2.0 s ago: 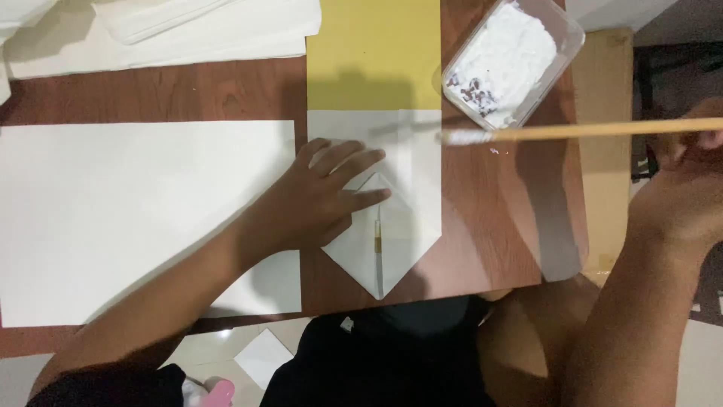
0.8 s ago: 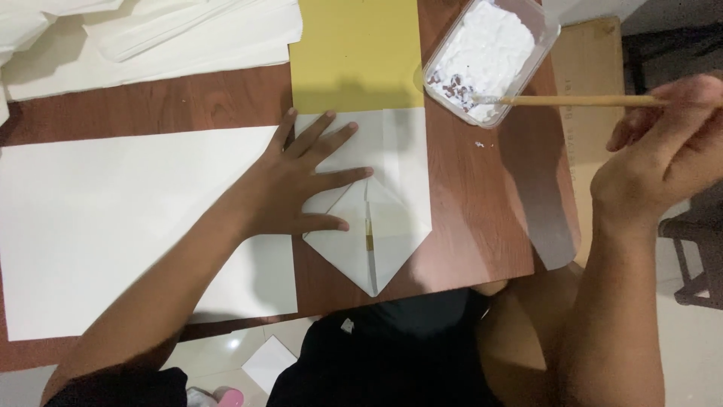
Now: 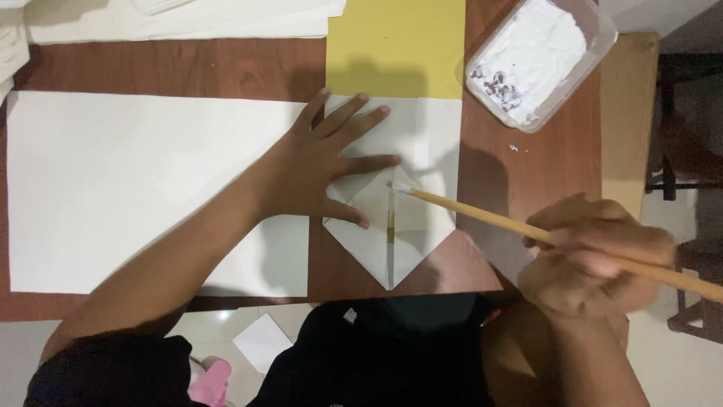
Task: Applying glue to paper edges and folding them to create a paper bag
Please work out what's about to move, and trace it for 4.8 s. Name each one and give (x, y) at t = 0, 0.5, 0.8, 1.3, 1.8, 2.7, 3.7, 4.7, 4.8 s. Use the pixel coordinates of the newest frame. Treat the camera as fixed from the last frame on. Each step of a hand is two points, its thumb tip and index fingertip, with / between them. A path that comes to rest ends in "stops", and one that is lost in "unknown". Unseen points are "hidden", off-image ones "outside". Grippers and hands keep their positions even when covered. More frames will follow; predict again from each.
long wooden glue brush: (554, 239) (541, 237) (536, 248) (538, 243) (527, 280) (643, 186) (578, 267) (569, 280) (576, 284)
right hand: (583, 254)/(580, 230) (572, 256)/(556, 233) (528, 254)/(529, 243) (567, 260)/(559, 237) (517, 303)/(537, 273) outside/(660, 229) (597, 292)/(590, 301) (576, 274)/(551, 269) (597, 281)/(562, 278)

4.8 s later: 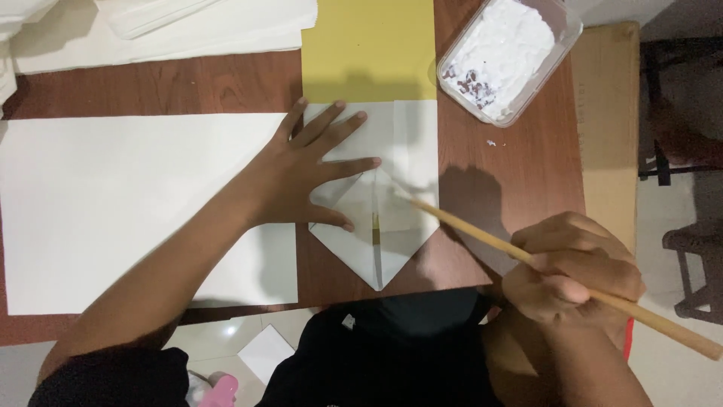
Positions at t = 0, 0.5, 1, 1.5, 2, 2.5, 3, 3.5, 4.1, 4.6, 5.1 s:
long wooden glue brush: (550, 270) (510, 251) (507, 263) (555, 244) (653, 138) (637, 126) (653, 105) (603, 123) (614, 125) (575, 101) (519, 106)
left hand: (349, 227)/(378, 162) (350, 230)/(377, 161) (350, 230)/(379, 160) (352, 207)/(377, 163) (353, 186)/(373, 154) (351, 213)/(373, 152) (353, 213)/(359, 168) (351, 193)/(337, 192) (346, 195)/(342, 190) stops
right hand: (566, 265)/(539, 266) (531, 273)/(504, 248) (520, 278)/(506, 258) (591, 271)/(540, 263) (714, 145)/(670, 153) outside/(691, 163) outside/(692, 118) (617, 145)/(620, 143) (668, 164)/(682, 144) (594, 149)/(593, 141) (522, 166)/(537, 127)

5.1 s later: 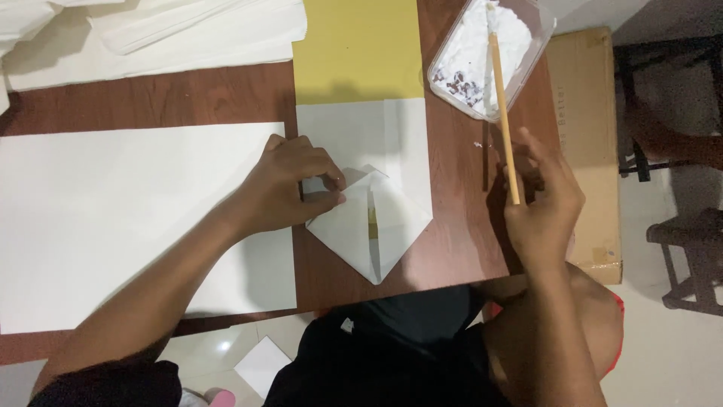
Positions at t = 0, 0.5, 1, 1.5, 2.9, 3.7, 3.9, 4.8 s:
folded white paper bag: (366, 182) (366, 181) (364, 184) (366, 185) (366, 187) (364, 185) (365, 185) (370, 144)
left hand: (342, 198)/(338, 191) (337, 195)/(339, 190) (332, 201)/(336, 193) (334, 207)/(336, 204) (367, 225)/(328, 217) (356, 233)/(351, 209) (351, 216)/(347, 211) (352, 200)/(366, 153)
right hand: (508, 164)/(521, 127) (426, 226)/(423, 218) (393, 196)/(388, 184) (399, 203)/(392, 208) (374, 274)/(372, 217) (392, 235)/(389, 216) (371, 261)/(370, 226) (618, 255)/(610, 231)

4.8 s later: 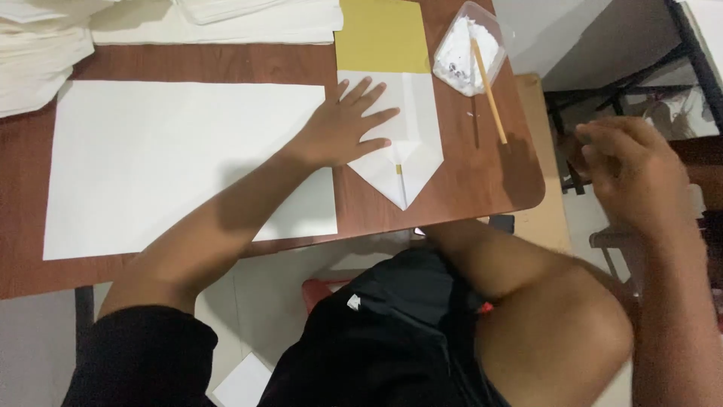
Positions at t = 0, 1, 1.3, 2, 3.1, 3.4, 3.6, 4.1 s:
long wooden glue brush: (487, 84) (558, 73) (556, 78) hidden (511, 210) (505, 212) (506, 223) (510, 204)
left hand: (388, 142)/(396, 110) (380, 160)/(389, 112) (382, 152)/(390, 116) (386, 145)/(388, 113) (386, 130)/(389, 116) stops
right hand: (591, 148)/(583, 131) (583, 69)/(575, 70) (593, 67)/(578, 71) unknown

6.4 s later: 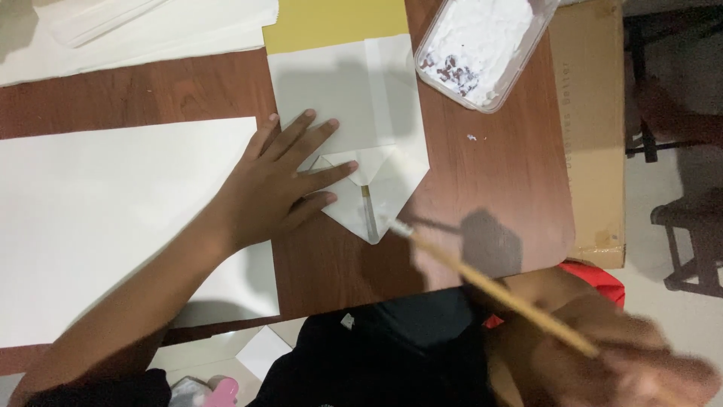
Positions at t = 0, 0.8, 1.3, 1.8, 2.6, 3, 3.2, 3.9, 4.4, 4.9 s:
long wooden glue brush: (531, 314) (527, 316) (506, 309) (505, 327) (544, 299) (519, 293) (548, 323) (662, 176) (575, 52) (524, 71)
left hand: (333, 194)/(354, 168) (332, 194)/(353, 166) (333, 197)/(353, 167) (339, 212)/(353, 167) (339, 204)/(355, 167) (337, 204)/(355, 166) (336, 204)/(354, 167) (336, 211)/(353, 169) (336, 218)/(353, 171) (341, 215)/(354, 172)
right hand: (646, 348)/(617, 346) (553, 334)/(528, 313) (577, 332)/(559, 332) (565, 359)/(549, 349) (629, 319)/(611, 314) (596, 308)/(573, 304) (602, 331)/(611, 356) outside (663, 86)/(636, 93) (530, 143)/(568, 115)

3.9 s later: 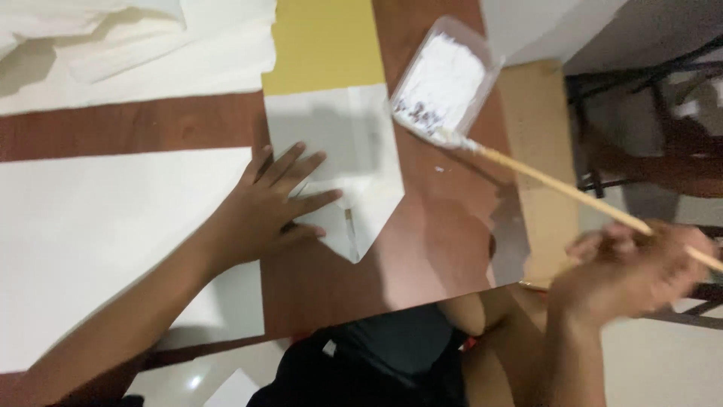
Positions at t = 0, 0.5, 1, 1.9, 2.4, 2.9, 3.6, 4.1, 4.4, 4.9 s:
long wooden glue brush: (587, 200) (513, 103) (477, 116) (464, 117) stops
left hand: (321, 232)/(337, 194) (321, 238)/(337, 196) (326, 236)/(337, 198) (324, 231)/(336, 196) (322, 222)/(332, 199) (330, 237)/(335, 218) (330, 239)/(336, 217) (329, 230)/(331, 211) (333, 238)/(331, 206) (328, 236)/(335, 217)
right hand: (680, 241)/(650, 244) (574, 130)/(558, 135) (484, 173)/(512, 151) (385, 272)/(396, 271) (348, 261)/(350, 263) (353, 251)/(354, 252) (361, 246)/(360, 254) (356, 218)/(356, 218) (354, 208)/(357, 210) (350, 208)/(374, 184)

